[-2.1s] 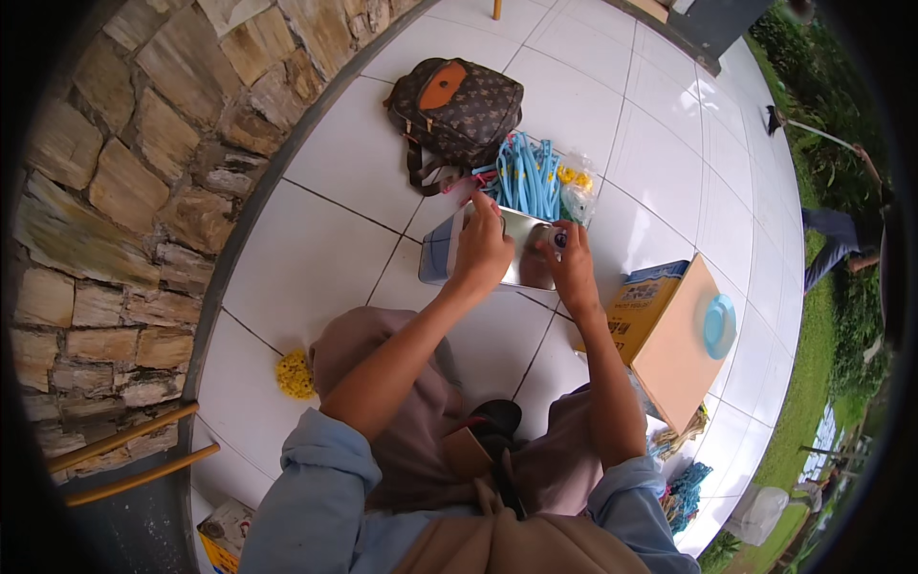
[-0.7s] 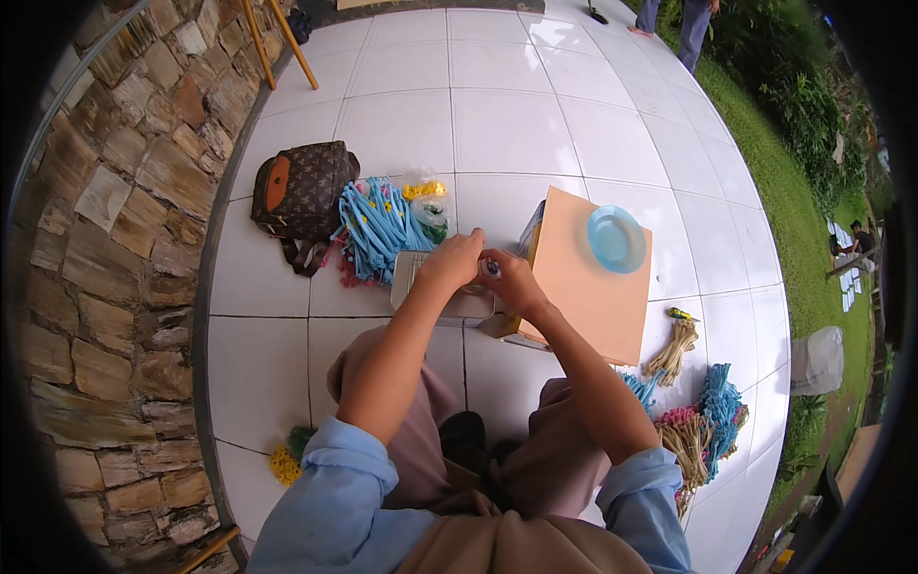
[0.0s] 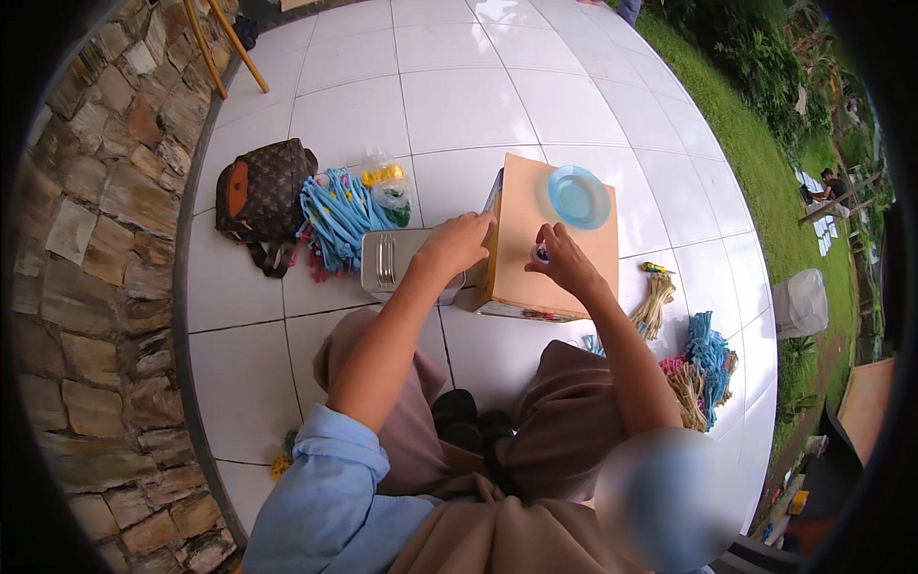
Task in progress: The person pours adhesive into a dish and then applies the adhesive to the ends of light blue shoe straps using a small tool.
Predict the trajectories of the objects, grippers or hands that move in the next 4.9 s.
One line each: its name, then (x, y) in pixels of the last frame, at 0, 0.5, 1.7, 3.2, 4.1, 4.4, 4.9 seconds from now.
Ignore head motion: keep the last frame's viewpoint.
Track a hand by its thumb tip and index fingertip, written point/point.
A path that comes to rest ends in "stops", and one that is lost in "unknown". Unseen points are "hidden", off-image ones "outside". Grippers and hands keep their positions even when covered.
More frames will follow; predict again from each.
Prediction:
blue and silver adhesive can: (402, 264) (402, 264) (377, 194) (534, 170) (555, 142) stops
left hand: (480, 250)/(489, 221) (422, 219)/(411, 191) (362, 143)/(340, 131) (513, 176)/(460, 68) (574, 150)/(591, 78) (586, 152)/(591, 87) (604, 161)/(594, 100)
right hand: (527, 270)/(542, 241) (487, 257)/(494, 198) (401, 235)/(440, 143) (576, 186)/(555, 172) (587, 200)/(540, 189) (582, 204)/(529, 189) (585, 206)/(528, 186)

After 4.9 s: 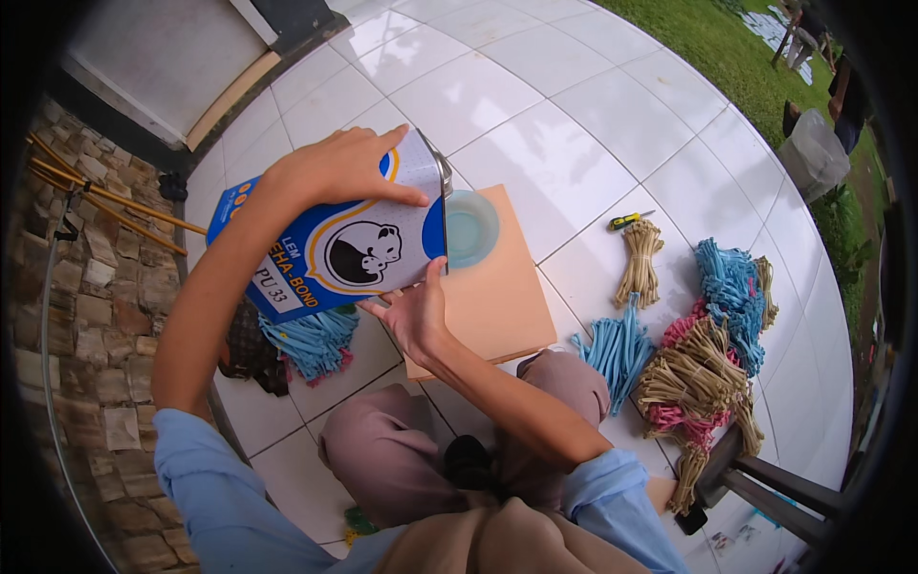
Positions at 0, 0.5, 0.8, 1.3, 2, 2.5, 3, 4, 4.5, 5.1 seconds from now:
blue and silver adhesive can: (337, 237) (347, 224) (348, 223) (352, 216) (336, 236) (353, 198) (343, 222) (344, 212) (322, 225) (329, 215)
left hand: (416, 206)/(393, 129) (435, 191)/(412, 115) (439, 193)/(416, 119) (448, 187)/(424, 112) (420, 184)/(397, 111) (450, 160)/(423, 86) (438, 189)/(410, 110) (441, 197)/(416, 118) (413, 203)/(392, 122) (433, 201)/(411, 120)
right hand: (446, 251)/(398, 250) (454, 242)/(399, 237) (452, 244)/(397, 241) (454, 240)/(399, 233) (446, 242)/(390, 243) (467, 217)/(414, 215) (450, 239)/(399, 235) (451, 244)/(399, 240) (427, 254)/(374, 248) (434, 254)/(375, 242)

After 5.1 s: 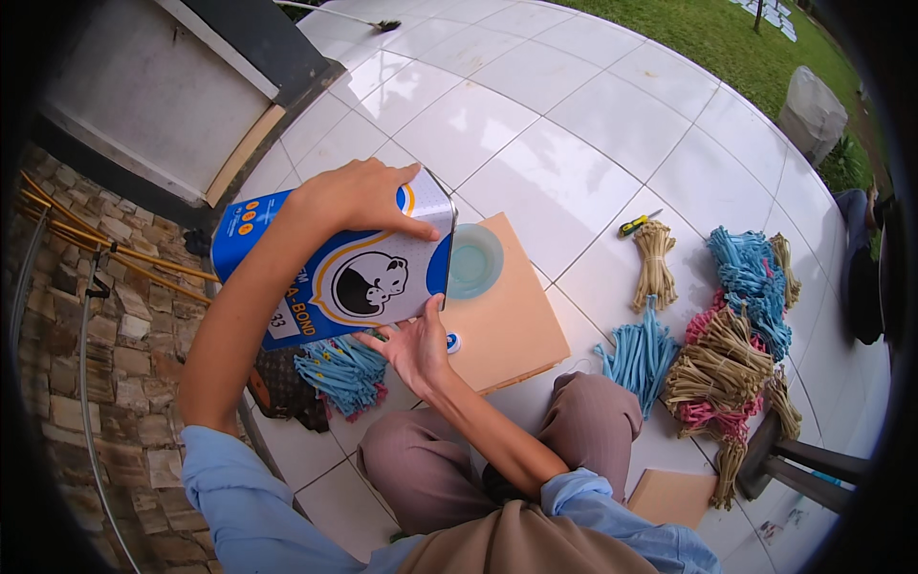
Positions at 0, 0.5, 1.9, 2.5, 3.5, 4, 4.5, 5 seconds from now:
blue and silver adhesive can: (341, 264) (341, 266) (332, 349) (396, 369) (376, 377) stops
small blue and white can cap: (452, 342) (452, 342) (452, 342) (452, 342) (452, 342) (459, 339) (369, 341) (369, 342)
left hand: (430, 242)/(405, 167) (418, 241)/(395, 166) (334, 397)/(300, 371) (389, 410)/(355, 387) (311, 315)/(303, 282) (459, 331)/(449, 319) (383, 334)/(373, 330) (383, 336)/(376, 332)
right hand: (442, 287)/(390, 282) (441, 284)/(398, 280) (340, 336)/(352, 311) (421, 356)/(427, 334) (367, 258)/(358, 237) (476, 354)/(462, 321) (391, 344)/(374, 332) (389, 344)/(374, 334)

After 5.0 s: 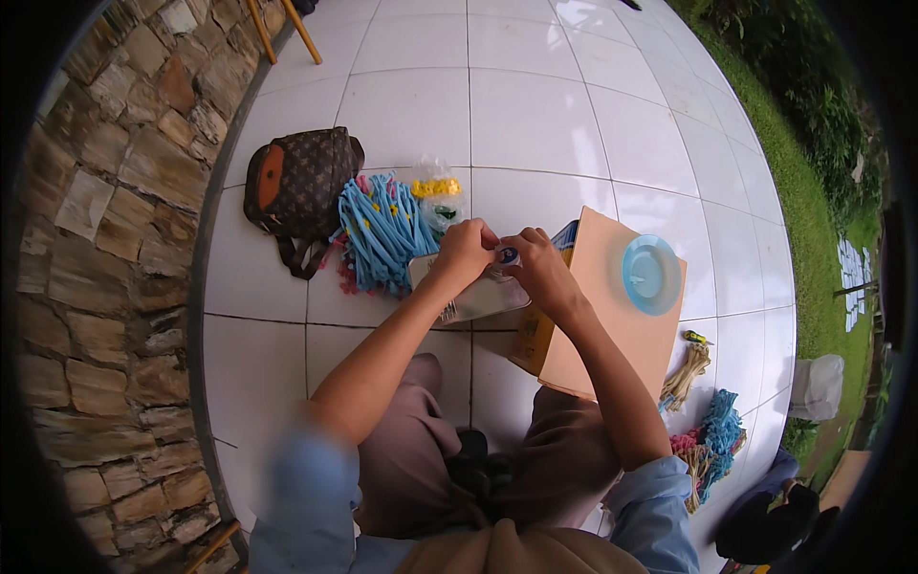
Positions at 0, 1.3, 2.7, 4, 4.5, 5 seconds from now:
blue and silver adhesive can: (470, 291) (451, 304) (285, 345) (302, 340) stops
small blue and white can cap: (508, 255) (488, 260) hidden (289, 306) stops
bundle of plain light blue straps: (645, 433) (645, 433) (645, 433) (645, 433) (645, 433) (617, 432)
left hand: (499, 253)/(491, 241) (444, 288)/(409, 264) (316, 278)/(295, 271) (583, 285)/(571, 246) (664, 283)/(680, 236) (601, 429)/(610, 407)
right hand: (508, 270)/(502, 247) (467, 277)/(479, 239) (397, 322)/(382, 278) (653, 336)/(669, 315) (673, 373)/(673, 364) (627, 430)/(640, 423)

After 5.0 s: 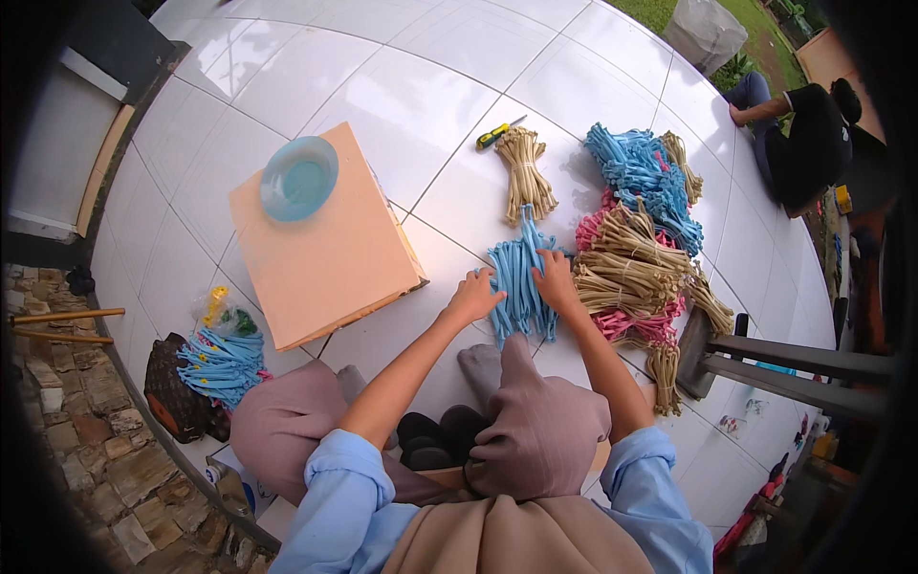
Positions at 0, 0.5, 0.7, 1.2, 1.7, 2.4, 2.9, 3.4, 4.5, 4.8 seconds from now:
bundle of plain light blue straps: (521, 284) (520, 268) (512, 264) (472, 197) (470, 198) (463, 220) stops
light blue shoe strap: hidden hidden hidden hidden (473, 179) (497, 13) (183, 256) (190, 313) (233, 437) (191, 391)
light blue shoe strap: hidden hidden hidden hidden hidden (507, 73) (265, 274) (282, 340) (312, 412) (318, 416)
left hand: (501, 300)/(488, 274) (509, 292)/(489, 272) (503, 279)/(486, 266) (473, 216)/(452, 205) (484, 221)/(469, 200) (406, 152)/(399, 25) (197, 292)/(173, 281) (217, 333)/(197, 287) (170, 391)/(219, 434) (104, 335)/(140, 362)
right hand: (531, 270)/(536, 251) (514, 286)/(537, 254) (504, 284)/(522, 252) (475, 224)/(481, 195) (489, 209)/(496, 200) (566, 68)/(565, 41) (175, 234)/(184, 156) (184, 310)/(166, 247) (243, 438)/(261, 426) (328, 341)/(320, 311)

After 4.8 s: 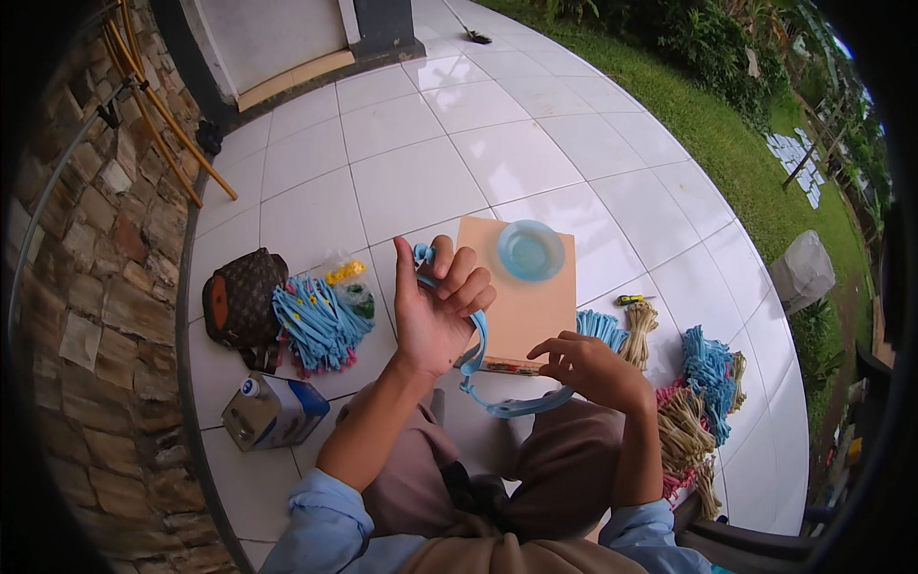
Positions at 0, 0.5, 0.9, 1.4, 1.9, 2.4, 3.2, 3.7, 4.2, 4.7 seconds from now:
light blue shoe strap: (478, 333) (525, 314) (586, 332) (618, 324) (575, 306) (569, 303) (572, 303) (571, 304) (565, 299) (540, 299)
light blue shoe strap: (514, 406) (473, 404) (473, 404) (473, 404) hidden hidden hidden hidden hidden hidden
left hand: (404, 231)/(436, 281) (456, 235)/(510, 268) (494, 269)/(515, 263) (506, 310)/(499, 286) (498, 311)/(506, 299) (535, 316)/(551, 301) (537, 328)/(547, 305) (532, 330)/(542, 308) stops
right hand: (540, 366)/(538, 346) (525, 356)/(514, 349) (614, 308)/(603, 317) (622, 330)/(645, 306) (578, 309)/(595, 298) (571, 307)/(585, 295) (577, 301)/(583, 289) (574, 297)/(579, 283) (571, 290)/(568, 267) (545, 270)/(529, 258)

